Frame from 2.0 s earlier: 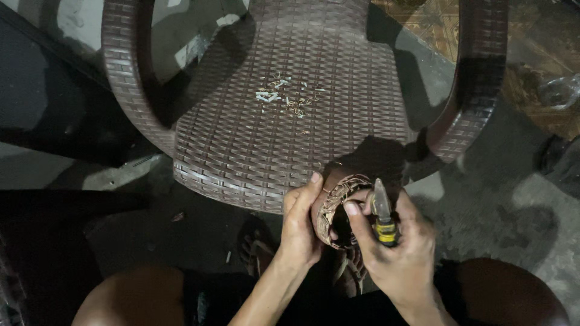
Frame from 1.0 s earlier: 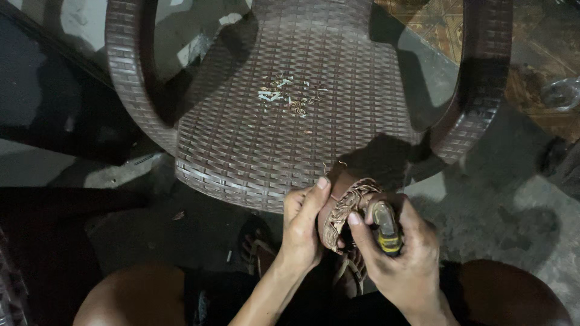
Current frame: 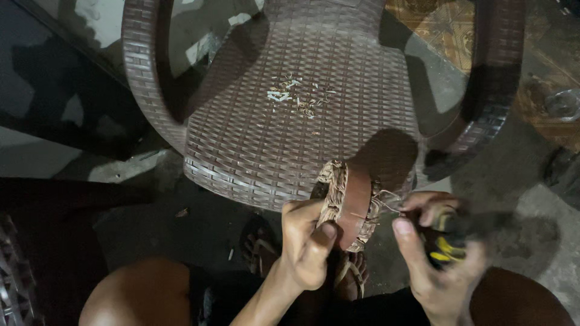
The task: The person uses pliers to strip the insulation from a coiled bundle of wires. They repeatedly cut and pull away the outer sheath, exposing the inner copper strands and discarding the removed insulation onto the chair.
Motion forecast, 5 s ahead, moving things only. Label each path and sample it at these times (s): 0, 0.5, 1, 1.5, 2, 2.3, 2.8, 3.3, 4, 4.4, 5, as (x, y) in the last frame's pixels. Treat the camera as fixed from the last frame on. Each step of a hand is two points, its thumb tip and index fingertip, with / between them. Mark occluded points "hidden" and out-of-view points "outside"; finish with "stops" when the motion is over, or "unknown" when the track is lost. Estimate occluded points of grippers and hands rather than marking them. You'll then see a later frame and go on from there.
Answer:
round motor stator with copper windings: (349, 206) (351, 209) (351, 211) (352, 215) (339, 217) (349, 222) (360, 228) (350, 229) (356, 238) (386, 241) (408, 245)
pliers with yellow and black handles: (450, 240) (439, 274) (432, 285) (435, 299) (434, 264) (434, 262) (460, 259) (475, 241) (449, 218) (475, 228) (491, 232)
left hand: (329, 228)/(338, 234) (344, 243)/(345, 234) (344, 250)/(345, 239) (337, 247)/(340, 243) (301, 233)/(314, 208) (299, 226)/(316, 202) (309, 222)/(320, 219) (301, 189)/(309, 218) (322, 194)/(327, 220) (331, 184)/(389, 210) (346, 228)/(369, 193)
right hand: (402, 225)/(433, 221) (379, 240)/(411, 238) (381, 246)/(409, 248) (384, 259)/(424, 261) (392, 247)/(412, 239) (383, 244)/(401, 249) (410, 269)/(424, 259) (441, 242)/(446, 213) (420, 243)/(412, 213) (445, 238)/(443, 214) (480, 255)/(464, 223)

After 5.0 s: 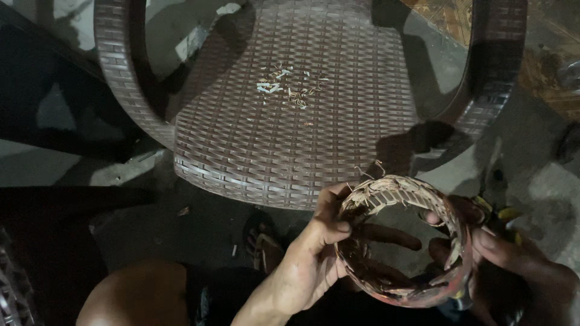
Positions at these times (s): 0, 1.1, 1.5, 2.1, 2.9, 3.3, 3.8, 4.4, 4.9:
round motor stator with copper windings: (404, 241) (401, 249) (396, 242) (407, 226) (416, 200) (411, 200) (410, 193) (400, 190) (395, 191)
pliers with yellow and black handles: (494, 225) (488, 219) (487, 216) (485, 206) (499, 198) (495, 195) (487, 190) (473, 187) (467, 187)
tangle of yellowish string: (297, 98) (297, 98) (297, 98) (297, 98) (322, 104) (325, 143) (341, 159) (285, 128) (253, 110)
left hand: (336, 227)/(361, 188) (338, 239)/(355, 187) (337, 237)/(350, 185) (377, 237)/(366, 182) (307, 113)/(307, 111) (317, 151)/(324, 151) (333, 166)/(346, 149) (276, 133)/(284, 124) (304, 133)/(306, 116)
right hand: (482, 249)/(465, 215) (476, 234)/(434, 215) (473, 244)/(435, 222) (432, 224)/(457, 194) (439, 206)/(455, 191) (434, 202)/(461, 179) (435, 200)/(450, 180) (425, 202)/(420, 183) (415, 206)/(410, 195)

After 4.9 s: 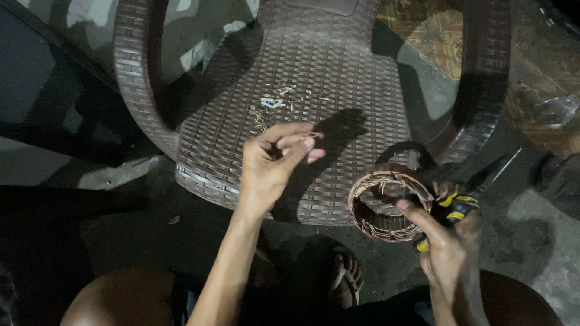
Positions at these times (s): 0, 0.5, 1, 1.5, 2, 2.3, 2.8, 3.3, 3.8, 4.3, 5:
round motor stator with copper windings: (391, 203) (390, 203) (393, 202) (393, 204) (396, 216) (394, 219) (396, 240) (388, 236) (382, 241) (389, 260) (410, 256)
pliers with yellow and black handles: (458, 203) (458, 203) (464, 203) (466, 211) (474, 224) (464, 220) (470, 230) (451, 217) (448, 230) (428, 207) (441, 196)
small twist of copper wire: (313, 136) (327, 152) (329, 148) (307, 145) (311, 142) stops
left hand: (309, 142)/(311, 126) (324, 160)/(333, 138) (315, 157)/(319, 138) (306, 162)/(305, 147) (352, 225)/(355, 187) (368, 253)/(361, 188) (370, 292)/(368, 204) (368, 294)/(367, 230) (363, 289)/(365, 233) (382, 307)/(371, 181) (392, 317)/(386, 190)
right hand: (408, 218)/(405, 207) (404, 214)/(410, 204) (412, 206)/(425, 195) (413, 209)/(432, 193) (418, 225)/(449, 202) (420, 224)/(441, 195) (389, 243)/(414, 229) (406, 244)/(409, 219) (431, 232)/(416, 205) (381, 241)/(364, 212) (425, 227)/(395, 213)

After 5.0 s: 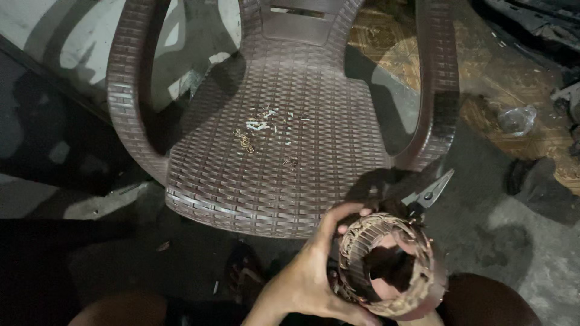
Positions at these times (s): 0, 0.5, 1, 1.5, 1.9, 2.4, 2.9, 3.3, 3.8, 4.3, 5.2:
round motor stator with copper windings: (390, 266) (388, 266) (390, 274) (375, 279) (382, 290) (373, 270) (376, 276) (361, 276) (364, 275) (354, 288) (359, 280)
pliers with yellow and black handles: (414, 206) (412, 204) (412, 207) (403, 212) (404, 210) (420, 219) (426, 225) (430, 236) (420, 226) (407, 233) (397, 218)
left hand: outside/(360, 205) (393, 310)/(353, 214) (392, 290)/(358, 221) (358, 246)/(324, 247) (352, 305)/(338, 265) (349, 294)/(336, 289) (358, 287)/(353, 276) (353, 305)/(315, 254) (361, 311)/(317, 258) (343, 303)/(307, 282) (358, 312)/(313, 275)
right hand: (403, 237)/(375, 226) (409, 238)/(380, 223) (402, 240)/(371, 229) (406, 248)/(373, 232) (414, 235)/(380, 216) (428, 234)/(388, 216) (437, 245)/(398, 218) (425, 257)/(375, 244) (420, 249)/(385, 239) (409, 258)/(359, 255) (404, 238)/(362, 246)

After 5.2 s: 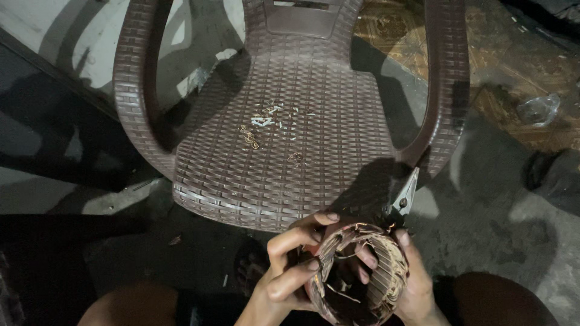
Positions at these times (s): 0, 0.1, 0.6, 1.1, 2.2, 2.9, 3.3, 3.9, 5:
round motor stator with copper windings: (357, 273) (357, 273) (342, 256) (340, 254) (355, 255) (343, 247) (350, 252) (366, 275) (375, 276)
pliers with yellow and black handles: (399, 211) (400, 211) (408, 227) (409, 233) (419, 234) (416, 279) (428, 288) (422, 299) (465, 246)
left hand: (355, 306)/(307, 269) (355, 308)/(310, 264) (376, 290)/(280, 221) (371, 299)/(262, 218) (346, 290)/(311, 235) (342, 289)/(307, 250) (343, 291)/(314, 251) outside/(342, 235) outside/(363, 218)
right hand: (406, 231)/(362, 240) (406, 231)/(363, 238) (408, 250)/(370, 241) (406, 254)/(373, 241) (394, 267)/(373, 227) (400, 282)/(396, 262) (392, 297)/(404, 288) (388, 265)/(401, 275) (412, 249)/(431, 238)

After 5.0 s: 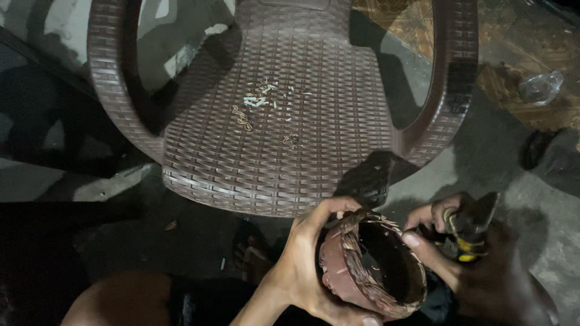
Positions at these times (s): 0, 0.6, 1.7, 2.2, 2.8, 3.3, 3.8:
round motor stator with copper windings: (372, 265) (368, 265) (348, 279) (332, 263) (340, 204) (323, 186) (308, 171)
pliers with yellow and black handles: (467, 234) (474, 228) (429, 215) (414, 222) (410, 209) (385, 206) (365, 194)
left hand: (374, 321)/(361, 206) (352, 309)/(361, 208) outside/(316, 235) (302, 313)/(333, 178) (299, 205)/(323, 173) (325, 207)/(318, 187) (315, 198)/(310, 176)
right hand: (411, 237)/(431, 225) (411, 225)/(437, 226) (402, 230)/(413, 230) (393, 258)/(382, 224) (360, 223)/(380, 214) (337, 213)/(360, 209) (326, 199)/(349, 197)

